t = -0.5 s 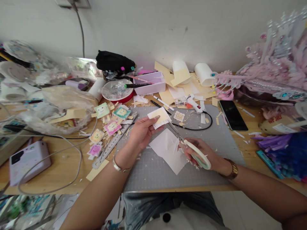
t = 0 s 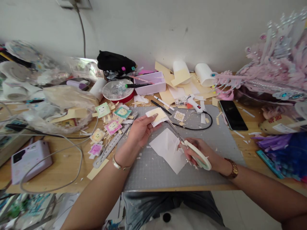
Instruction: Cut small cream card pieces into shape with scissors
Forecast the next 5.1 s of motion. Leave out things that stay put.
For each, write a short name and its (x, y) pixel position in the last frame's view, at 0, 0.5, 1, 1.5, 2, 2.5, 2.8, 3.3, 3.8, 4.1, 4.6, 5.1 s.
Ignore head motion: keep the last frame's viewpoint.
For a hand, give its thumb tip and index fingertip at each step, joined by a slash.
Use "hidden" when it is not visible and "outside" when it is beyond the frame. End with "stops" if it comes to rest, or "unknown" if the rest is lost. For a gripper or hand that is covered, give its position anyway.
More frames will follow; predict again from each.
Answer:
small cream and white card piece: (157, 117) (160, 118) (160, 118) (159, 116) (160, 118) (160, 116) (174, 133) (178, 139) (181, 130) (181, 129) (180, 128) (172, 123)
scissors with white and pale green handles: (187, 144) (189, 144) (188, 144) (189, 144) (187, 143) (192, 139) (195, 126) (194, 130) (205, 126) (204, 127) (204, 127) (197, 129)
left hand: (157, 116)/(156, 116) (161, 117)/(160, 117) (161, 117)/(161, 116) (160, 116)/(159, 116) (162, 117)/(161, 116) (161, 116)/(161, 114) (176, 133)/(177, 126) (178, 139)/(177, 124) (184, 137)/(184, 132) (183, 135)/(180, 137) (181, 133)/(184, 132) (173, 123)/(174, 129)
right hand: (179, 149)/(180, 150) (182, 146)/(181, 149) (182, 149)/(184, 149) (183, 147)/(181, 149) (182, 148)/(183, 149) (191, 139)/(181, 143) (188, 135)/(186, 129) (183, 141)/(186, 130) (187, 133)/(193, 125) (187, 134)/(193, 125) (187, 133)/(192, 125) (194, 130)/(188, 133)

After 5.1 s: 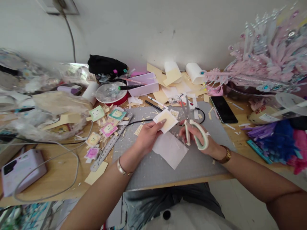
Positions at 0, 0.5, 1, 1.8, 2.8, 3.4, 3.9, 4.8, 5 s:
small cream and white card piece: (166, 120) (157, 115) stops
scissors with white and pale green handles: (190, 124) (182, 143) stops
left hand: (167, 120)/(169, 126) (158, 115)/(159, 121) (159, 115)/(157, 122) (158, 115)/(158, 122) (159, 116)/(159, 119) (158, 116)/(157, 120) (157, 115)/(155, 121) stops
right hand: (187, 125)/(182, 128) (178, 149)/(175, 149) (176, 151)/(174, 150) (177, 149)/(176, 148) (175, 147)/(176, 149) (175, 152)/(174, 149) (175, 150)/(174, 149) (176, 149)/(175, 150) (175, 148)/(176, 151)

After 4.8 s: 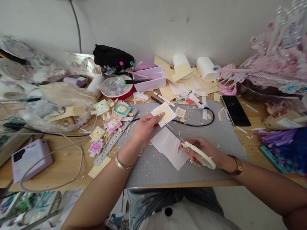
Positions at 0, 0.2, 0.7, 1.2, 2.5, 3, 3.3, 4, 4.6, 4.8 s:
left hand: (165, 114)/(162, 122) (164, 114)/(162, 121) (164, 115)/(163, 121) (162, 113)/(162, 116) (162, 114)/(163, 115) (163, 115)/(164, 116) (165, 116)/(165, 120) (163, 114)/(162, 118) stops
right hand: (182, 151)/(180, 151) (182, 150)/(182, 153) (181, 150)/(181, 152) (181, 154)/(180, 152) (185, 151)/(177, 152) (184, 154)/(180, 153) (185, 154)/(181, 153) (183, 153)/(182, 155) (189, 155)/(182, 152) (187, 153)/(182, 154)

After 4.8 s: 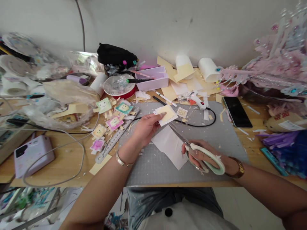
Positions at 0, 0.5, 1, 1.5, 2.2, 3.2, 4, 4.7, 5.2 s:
scissors with white and pale green handles: (193, 148) (192, 147) (192, 148) (193, 148) (192, 148) (193, 149) (193, 149) (204, 140) (195, 144)
right hand: (188, 152)/(183, 154) (186, 152)/(183, 153) (185, 152)/(184, 154) (185, 152)/(185, 155) (184, 153)/(185, 155) (184, 153)/(185, 156) (186, 154)/(184, 157) (193, 158)/(182, 145) (188, 147)/(185, 149)

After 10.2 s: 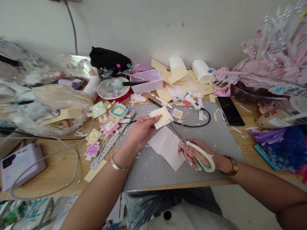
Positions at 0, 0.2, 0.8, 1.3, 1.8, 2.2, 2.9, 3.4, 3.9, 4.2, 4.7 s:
scissors with white and pale green handles: (189, 146) (189, 147) (189, 146) (190, 146) (190, 146) (189, 146) (189, 146) (188, 147) (189, 147) (189, 147) (191, 140)
right hand: (181, 146)/(180, 154) (180, 147)/(182, 155) (183, 147)/(180, 154) (180, 147)/(180, 154) (180, 147)/(181, 154) (180, 147)/(181, 154) (181, 147)/(182, 154) (180, 149)/(182, 155) (181, 147)/(181, 153) (179, 148)/(184, 156) (187, 140)/(181, 144)

